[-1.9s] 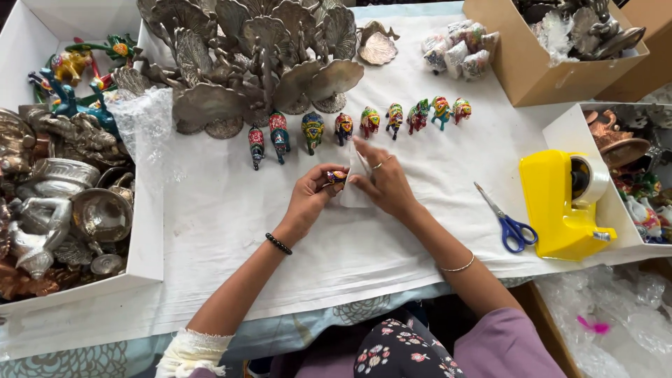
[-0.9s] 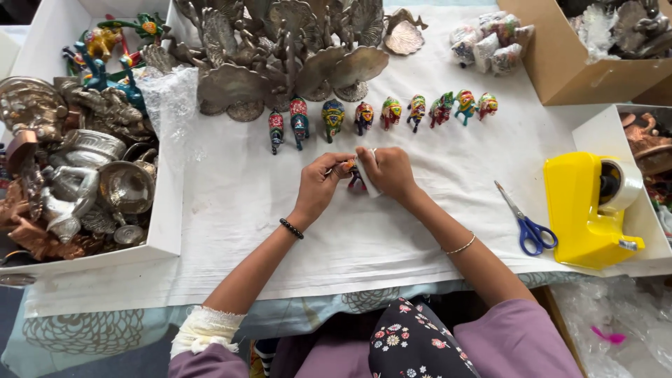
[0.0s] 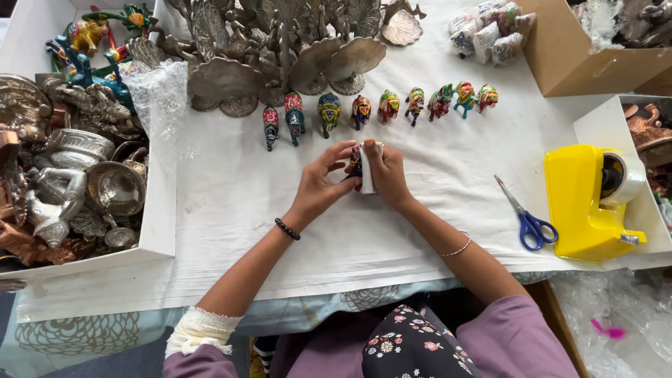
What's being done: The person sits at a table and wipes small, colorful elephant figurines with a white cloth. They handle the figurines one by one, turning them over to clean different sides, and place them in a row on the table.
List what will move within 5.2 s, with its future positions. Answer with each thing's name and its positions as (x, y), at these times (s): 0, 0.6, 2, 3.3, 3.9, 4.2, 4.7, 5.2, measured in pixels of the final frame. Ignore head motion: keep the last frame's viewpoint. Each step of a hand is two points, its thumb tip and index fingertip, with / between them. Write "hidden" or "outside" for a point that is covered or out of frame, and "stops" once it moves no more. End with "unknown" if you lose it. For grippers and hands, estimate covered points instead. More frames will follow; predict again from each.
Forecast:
purple painted elephant figurine: (355, 165) (351, 156) (354, 174) (345, 161) (335, 152) (344, 181) (347, 145) (354, 162)
white wiping cloth: (368, 169) (370, 160) (366, 161) (367, 167) (363, 155) (338, 160) (363, 148) (371, 155)
left hand: (359, 179)/(354, 142) (351, 167)/(345, 139) (356, 174)/(354, 157) (354, 173)/(352, 147) (346, 156)/(333, 138) (331, 164)/(335, 159) (339, 152)/(336, 145) (357, 166)/(343, 160)
right hand: (368, 142)/(355, 156) (380, 133)/(368, 125) (361, 132)/(367, 149) (368, 142)/(357, 142) (365, 139)/(357, 133) (331, 191)/(322, 143) (346, 164)/(346, 136) (370, 141)/(362, 163)

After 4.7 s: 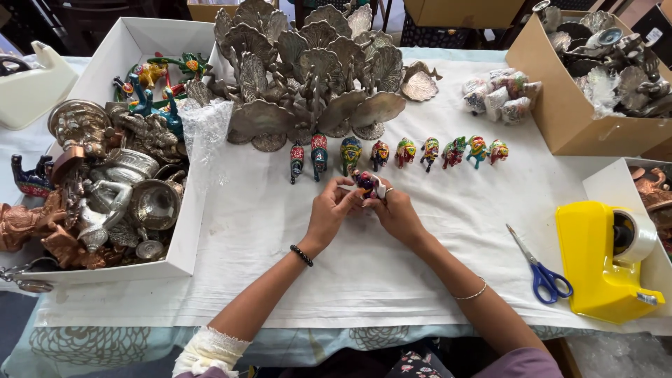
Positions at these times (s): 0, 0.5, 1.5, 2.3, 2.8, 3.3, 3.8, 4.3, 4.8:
purple painted elephant figurine: (365, 186) (371, 202) (360, 204) (366, 208) (361, 209) (359, 205) (361, 204) (368, 204) (367, 207)
white wiping cloth: (380, 190) (387, 197) (376, 199) (395, 195) (374, 210) (378, 205) (369, 198) (398, 184) (380, 201)
left hand: (358, 192)/(355, 185) (374, 205)/(361, 199) (370, 213)/(359, 180) (372, 216)/(365, 182) (368, 215)/(365, 174) (372, 213)/(360, 172) (373, 214)/(359, 169) (375, 213)/(365, 173) (374, 218)/(370, 179)
right hand: (363, 203)/(365, 178) (387, 184)/(378, 203) (375, 204)/(369, 192) (387, 193)/(388, 185) (379, 204)/(386, 198) (363, 212)/(374, 193) (381, 188)/(376, 187) (406, 174)/(389, 187) (377, 191)/(381, 198)

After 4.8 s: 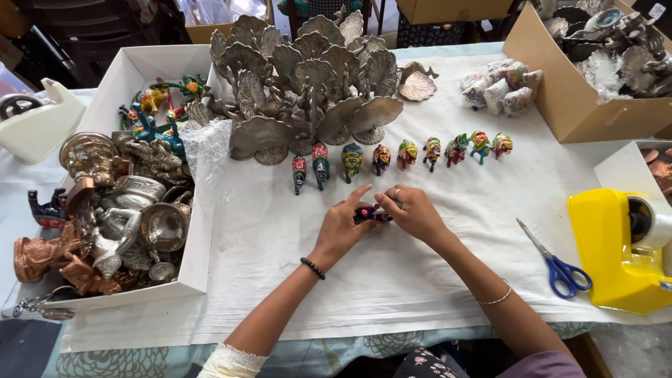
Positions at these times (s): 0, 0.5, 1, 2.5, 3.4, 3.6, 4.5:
white wiping cloth: (382, 207) (396, 189) (389, 202) (399, 194) (396, 184) (389, 194) (409, 197)
left hand: (378, 224)/(370, 185) (382, 221)/(368, 207) (375, 222)/(375, 192) (386, 226)/(374, 185) (384, 227)/(374, 186) (384, 228)/(369, 181) (384, 226)/(365, 179)
right hand: (379, 197)/(383, 203) (408, 173)/(396, 190) (400, 179)/(388, 197) (417, 172)/(399, 194) (394, 187)/(392, 176) (398, 193)/(392, 185) (401, 202)/(394, 191)

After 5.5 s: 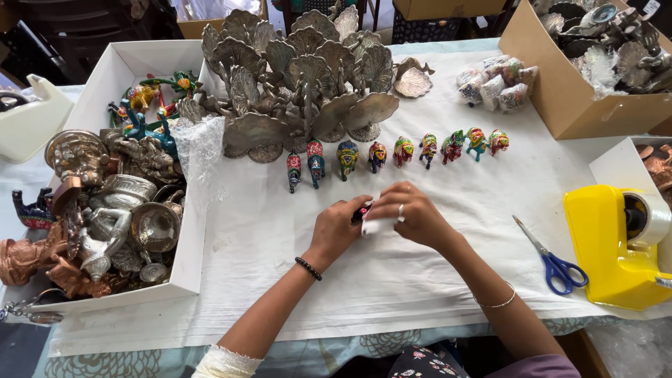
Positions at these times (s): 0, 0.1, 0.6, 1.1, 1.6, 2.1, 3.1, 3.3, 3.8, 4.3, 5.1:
white wiping cloth: (376, 220) (386, 198) (384, 207) (400, 190) (395, 178) (386, 193) (393, 177) (389, 185) (381, 199) stops
left hand: (367, 218)/(368, 193) (375, 223)/(367, 197) (377, 225)/(369, 192) (364, 224)/(366, 199) (363, 227)/(369, 207) (366, 230)/(371, 209) (363, 221)/(359, 195) stops
right hand: (390, 218)/(370, 214) (390, 201)/(385, 189) (394, 203)/(379, 204) (403, 197)/(399, 176) (402, 191)/(404, 161) (386, 203)/(386, 169) (405, 187)/(398, 159) (400, 190)/(393, 163) (391, 204)/(382, 177) stops

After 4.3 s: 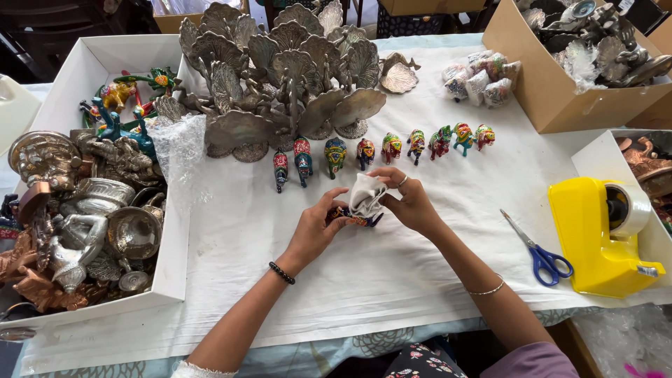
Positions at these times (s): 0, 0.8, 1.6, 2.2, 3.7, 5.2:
purple painted elephant figurine: (356, 218) (357, 216) (346, 213) (341, 206) (356, 228) (356, 217)
white wiping cloth: (366, 196) (367, 194) (363, 209) (357, 213) (355, 209) (363, 200)
left hand: (351, 221)/(345, 188) (353, 221)/(347, 189) (349, 219)/(347, 189) (345, 218)/(342, 188) (350, 215)/(344, 217) (362, 240)/(358, 224)
right hand: (375, 199)/(371, 176) (379, 197)/(372, 175) (376, 202)/(367, 192) (370, 212)/(363, 205) (359, 207)/(349, 189) (351, 212)/(355, 207)

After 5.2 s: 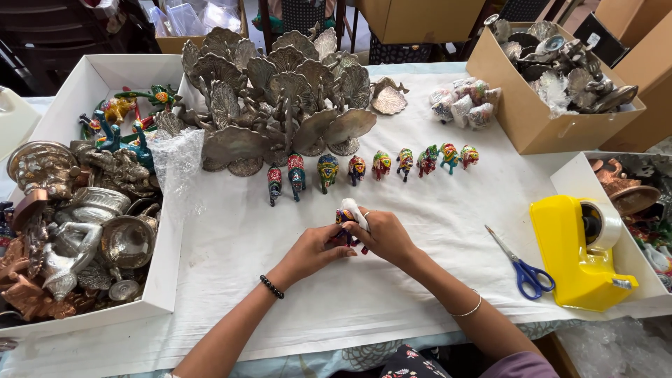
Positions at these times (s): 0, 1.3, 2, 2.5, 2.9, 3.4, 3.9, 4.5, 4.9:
purple painted elephant figurine: (348, 230) (343, 249) (342, 248) (345, 237) (349, 237) (351, 230) (334, 244) (346, 239) (353, 231)
white wiping cloth: (355, 213) (347, 228) (345, 236) (360, 227) (358, 223) (363, 225) (346, 234) (358, 216) (363, 223)
left hand: (353, 252)/(350, 237) (334, 227)/(338, 243) (355, 259)/(348, 246) (338, 244)/(338, 220) (349, 267)/(345, 220) (345, 239)/(353, 231) (325, 220)/(349, 253) (345, 248)/(349, 231) (348, 246)/(358, 238)
right hand: (343, 225)/(347, 220) (345, 233)/(355, 227) (344, 240)/(353, 230) (352, 213)/(348, 223) (353, 225)/(353, 219) (355, 210)/(349, 218) (351, 238)/(346, 221) (358, 204)/(354, 213) (357, 208)/(355, 216)

